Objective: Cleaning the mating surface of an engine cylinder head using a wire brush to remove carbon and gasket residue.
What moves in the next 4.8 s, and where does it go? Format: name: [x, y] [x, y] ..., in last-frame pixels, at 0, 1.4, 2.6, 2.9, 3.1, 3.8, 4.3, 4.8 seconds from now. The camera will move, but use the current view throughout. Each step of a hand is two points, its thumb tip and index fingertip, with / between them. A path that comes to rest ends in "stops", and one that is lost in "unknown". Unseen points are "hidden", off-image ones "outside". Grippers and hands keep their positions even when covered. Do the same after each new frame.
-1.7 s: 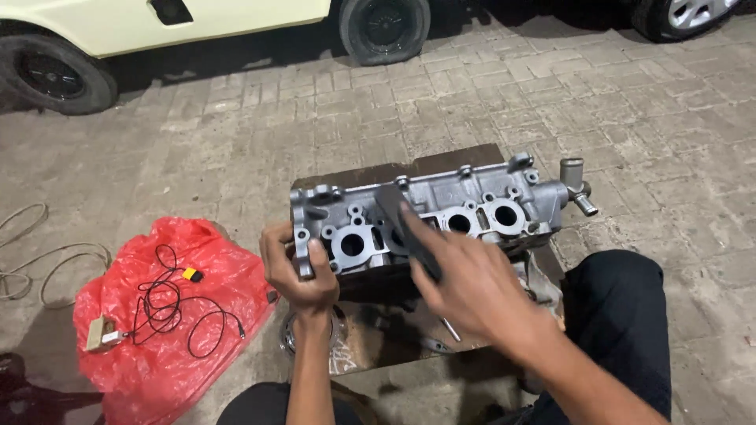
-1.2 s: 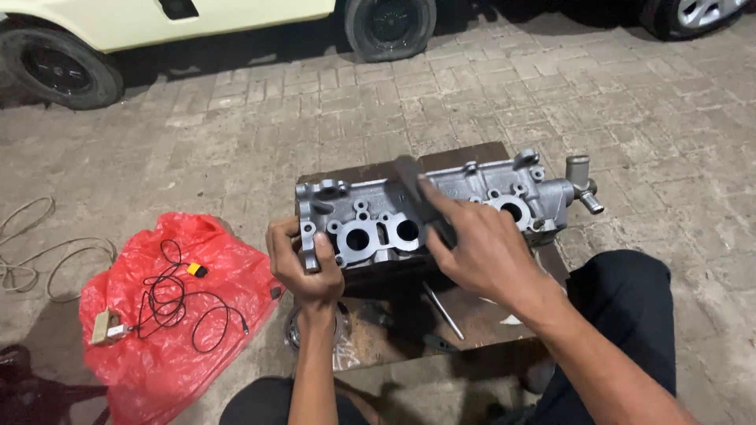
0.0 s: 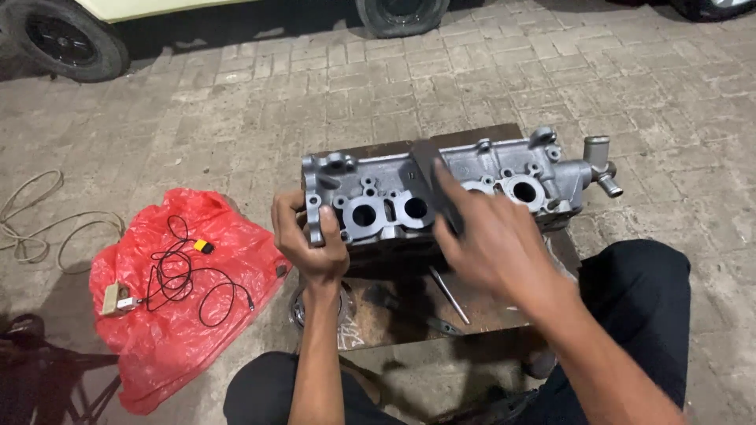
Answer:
dark-handled wire brush: [446, 203] [463, 252] [467, 236] [443, 194] [476, 262] [438, 194] [469, 226] [474, 249]
right hand: [447, 221]/[447, 159] [458, 280]/[455, 208] [466, 262]/[466, 193] [440, 214]/[427, 164] [474, 290]/[470, 224] [445, 214]/[432, 150] [468, 252]/[465, 183] [479, 276]/[470, 205]

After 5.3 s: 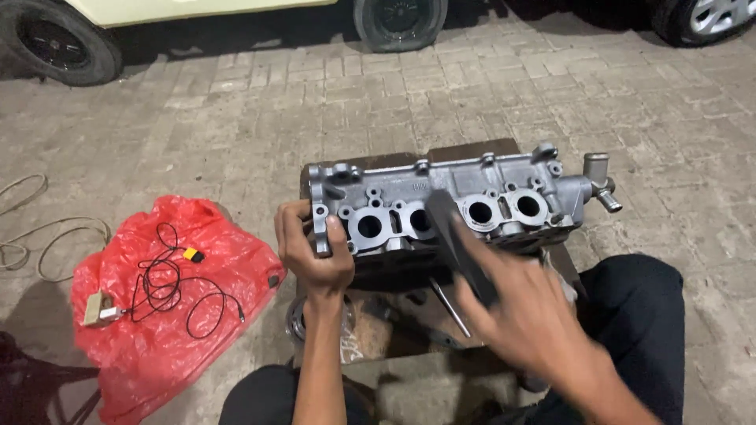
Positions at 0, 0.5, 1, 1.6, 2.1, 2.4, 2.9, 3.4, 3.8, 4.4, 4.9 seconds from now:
dark-handled wire brush: [468, 260] [446, 211] [438, 203] [479, 269] [469, 258] [472, 262] [470, 279] [483, 274] [483, 267] [437, 202] [442, 220]
right hand: [470, 287]/[461, 218] [450, 231]/[441, 170] [440, 226]/[434, 165] [484, 297]/[479, 227] [471, 284]/[463, 213] [476, 286]/[465, 216] [467, 303]/[456, 241] [479, 303]/[465, 240] [487, 293]/[482, 225] [435, 222]/[432, 158] [444, 246]/[438, 173]

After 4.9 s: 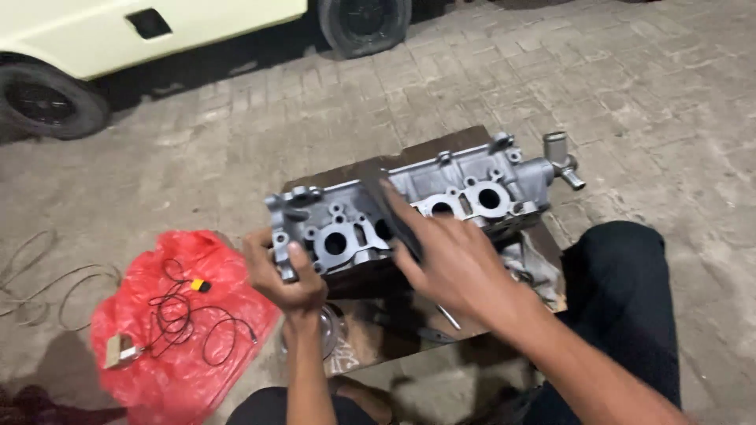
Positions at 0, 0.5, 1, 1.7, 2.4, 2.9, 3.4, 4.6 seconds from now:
dark-handled wire brush: [399, 224] [437, 270] [488, 334] [498, 236] [430, 177] [449, 178] [448, 190] [462, 183]
right hand: [405, 250]/[388, 180] [442, 295]/[430, 229] [488, 357]/[466, 298] [509, 246]/[496, 201] [413, 154]/[423, 158] [438, 157]/[441, 152] [438, 173]/[454, 185] [449, 171]/[466, 186]

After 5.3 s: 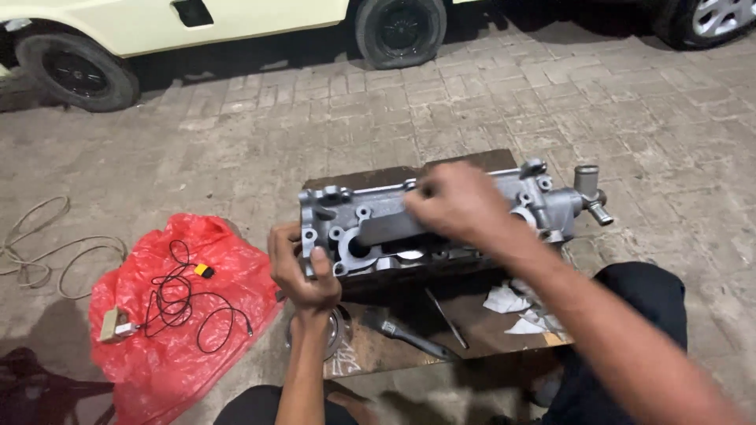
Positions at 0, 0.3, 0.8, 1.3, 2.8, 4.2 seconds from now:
dark-handled wire brush: [425, 221] [427, 216] [422, 217] [409, 217] [443, 208] [423, 210]
right hand: [415, 204]/[430, 220] [415, 204]/[431, 218] [409, 198]/[424, 209] [402, 201]/[414, 214] [431, 192]/[442, 205] [416, 197]/[427, 208]

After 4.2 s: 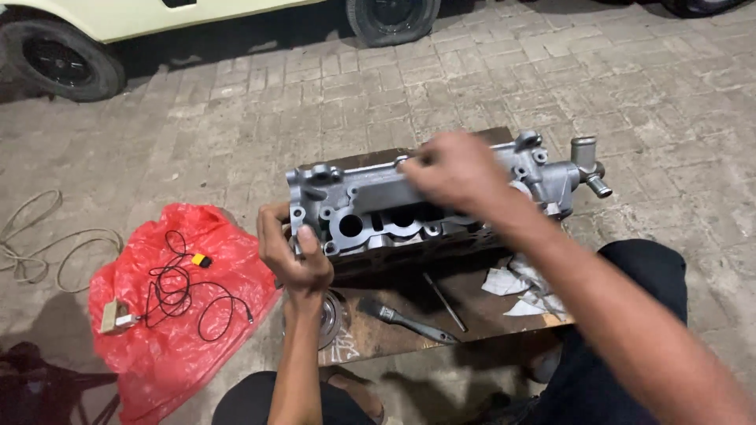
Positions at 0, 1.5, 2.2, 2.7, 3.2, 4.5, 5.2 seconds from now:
dark-handled wire brush: [419, 189] [560, 254] [507, 300] [479, 324] [398, 224] [398, 215] [391, 223]
right hand: [411, 175]/[424, 187] [570, 195]/[572, 239] unknown

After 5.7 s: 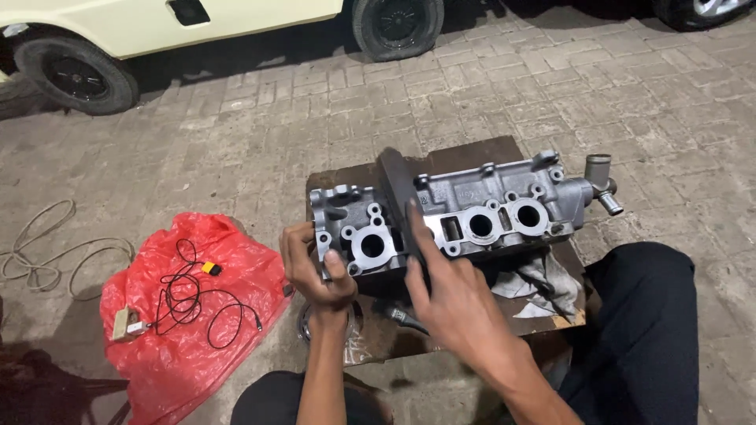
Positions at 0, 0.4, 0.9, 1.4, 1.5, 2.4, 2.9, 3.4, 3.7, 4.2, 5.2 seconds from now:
dark-handled wire brush: [409, 222] [408, 226] [404, 235] [509, 341] [516, 340] [510, 217] [469, 212] [436, 215] [445, 198] [438, 216] [427, 236]
left hand: [332, 249]/[327, 234] [333, 254]/[321, 234] [332, 257]/[321, 238] [327, 242]/[322, 227] [327, 243]/[325, 227] [329, 236]/[324, 223] stops
right hand: [417, 268]/[421, 201] [415, 276]/[414, 205] [412, 291]/[412, 214] [530, 396]/[525, 338] [529, 399]/[531, 334] [536, 221]/[483, 176] [448, 200]/[452, 199] [421, 197]/[412, 190] [427, 184]/[416, 182] [421, 206]/[403, 206] [407, 231]/[394, 235]

